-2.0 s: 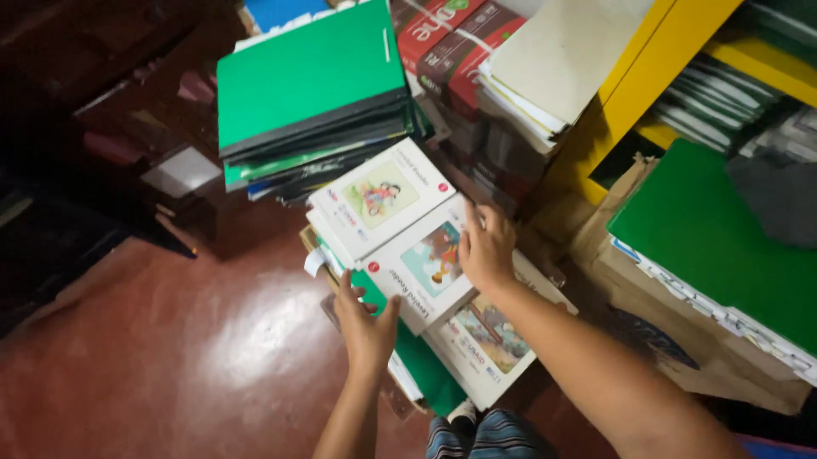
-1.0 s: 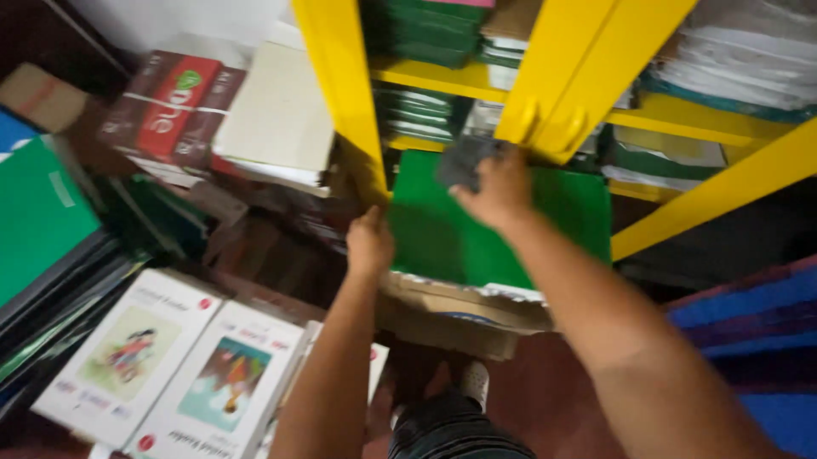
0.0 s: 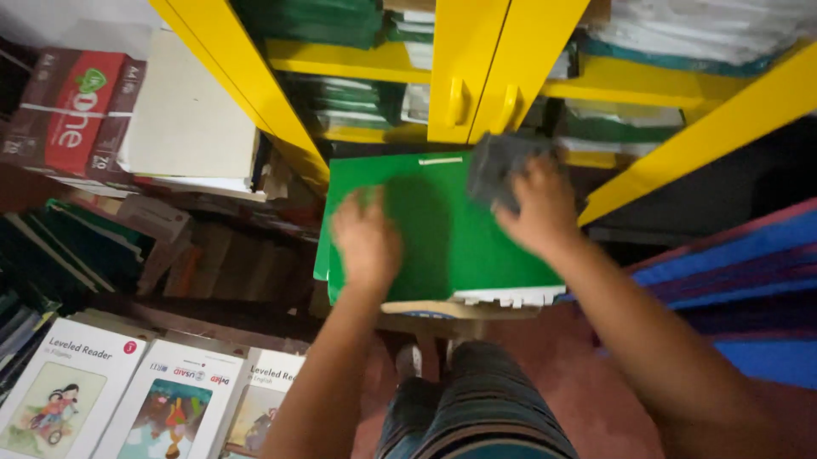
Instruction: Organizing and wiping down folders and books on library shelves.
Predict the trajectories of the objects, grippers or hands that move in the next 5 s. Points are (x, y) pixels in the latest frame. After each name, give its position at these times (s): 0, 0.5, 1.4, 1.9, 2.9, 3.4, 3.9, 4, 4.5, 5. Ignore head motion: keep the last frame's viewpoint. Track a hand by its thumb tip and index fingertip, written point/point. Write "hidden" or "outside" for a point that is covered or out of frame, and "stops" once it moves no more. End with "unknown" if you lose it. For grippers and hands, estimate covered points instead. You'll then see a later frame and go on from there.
dark gray cloth: (511, 171) (528, 235) (465, 273) (449, 219) (433, 216) (424, 265) (548, 204) (555, 197) (520, 179) (478, 267)
green folder with white fastener: (440, 229) (451, 262) (439, 273) (459, 256) (466, 247) (470, 243) (457, 258) (453, 257) (455, 260) (448, 259)
left hand: (388, 222)/(379, 190) (467, 273)/(455, 236) (421, 236)/(422, 215) (493, 234)/(467, 196) (458, 244)/(450, 207) (456, 274)/(427, 238) (422, 263)/(392, 228) (424, 267)/(394, 231) (424, 268)/(385, 224) (436, 208)/(429, 179)
right hand: (494, 217)/(503, 190) (524, 279)/(519, 243) (463, 322)/(455, 281) (521, 246)/(534, 212) (534, 224)/(536, 194) (532, 224)/(533, 197) (511, 239)/(524, 207) (513, 226)/(528, 198) (494, 210)/(499, 182) (466, 322)/(467, 280)

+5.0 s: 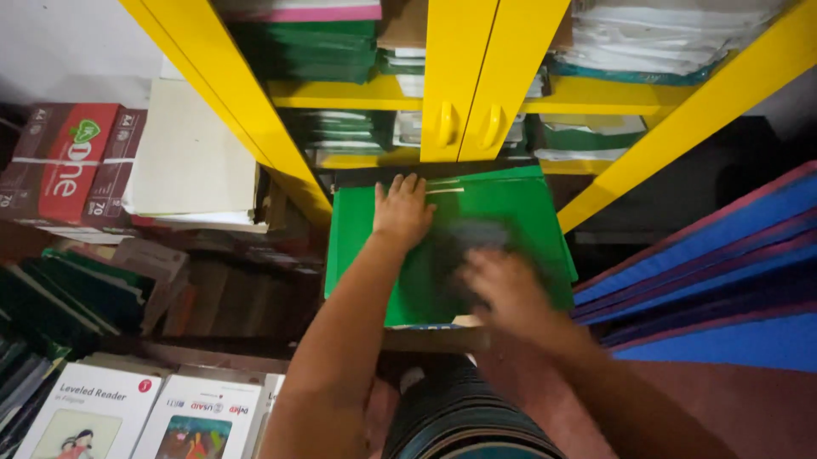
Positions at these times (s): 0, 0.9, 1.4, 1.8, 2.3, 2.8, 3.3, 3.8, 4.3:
dark gray cloth: (475, 258) (481, 224) (466, 238) (513, 229) (508, 238) (557, 166) (557, 166) (557, 166) hidden
green folder with white fastener: (447, 251) (438, 286) (433, 292) (468, 267) (484, 300) (528, 294) (639, 371) outside outside
left hand: (431, 209)/(422, 182) (421, 231)/(403, 224) (388, 269)/(374, 270) (414, 294)/(408, 303) (487, 363)/(496, 357) (379, 346)/(383, 339) outside/(490, 436) outside unknown
right hand: (468, 309)/(466, 270) (472, 260)/(467, 227) (467, 286)/(459, 257) (515, 280)/(501, 251) (530, 275)/(501, 253) (662, 247)/(662, 220) (747, 342)/(720, 308) (701, 368)/(651, 329) outside

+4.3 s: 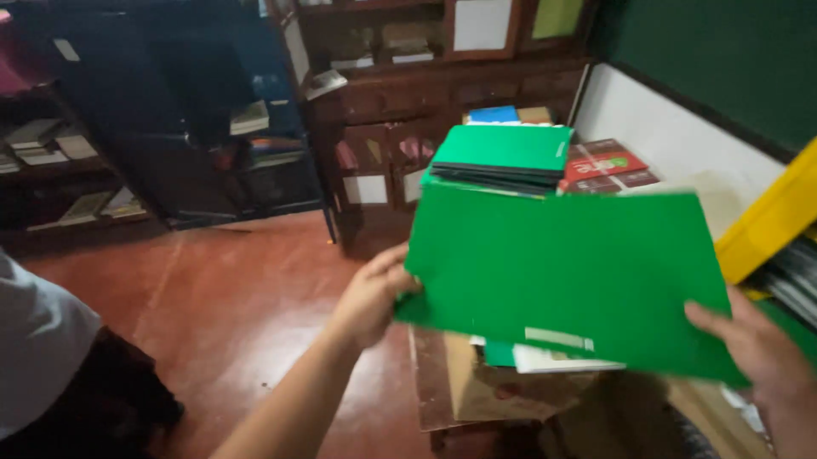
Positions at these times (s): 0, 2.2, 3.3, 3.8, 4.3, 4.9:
green folder with white fastener: (564, 274) outside outside outside stops
left hand: (413, 287)/(423, 251) outside outside outside outside outside

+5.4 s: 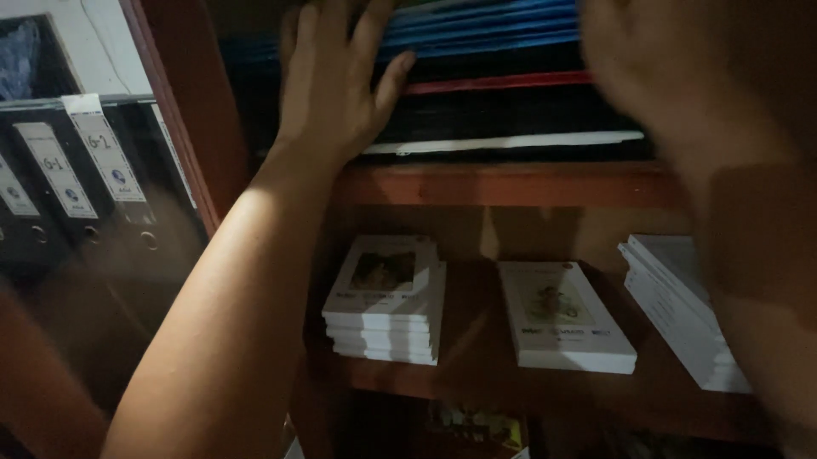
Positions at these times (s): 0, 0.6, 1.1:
left hand: (408, 51)/outside (391, 142)/(385, 124) (381, 212)/(382, 203)
right hand: outside/(586, 29) (677, 138)/(687, 115) (454, 223)/(455, 190)

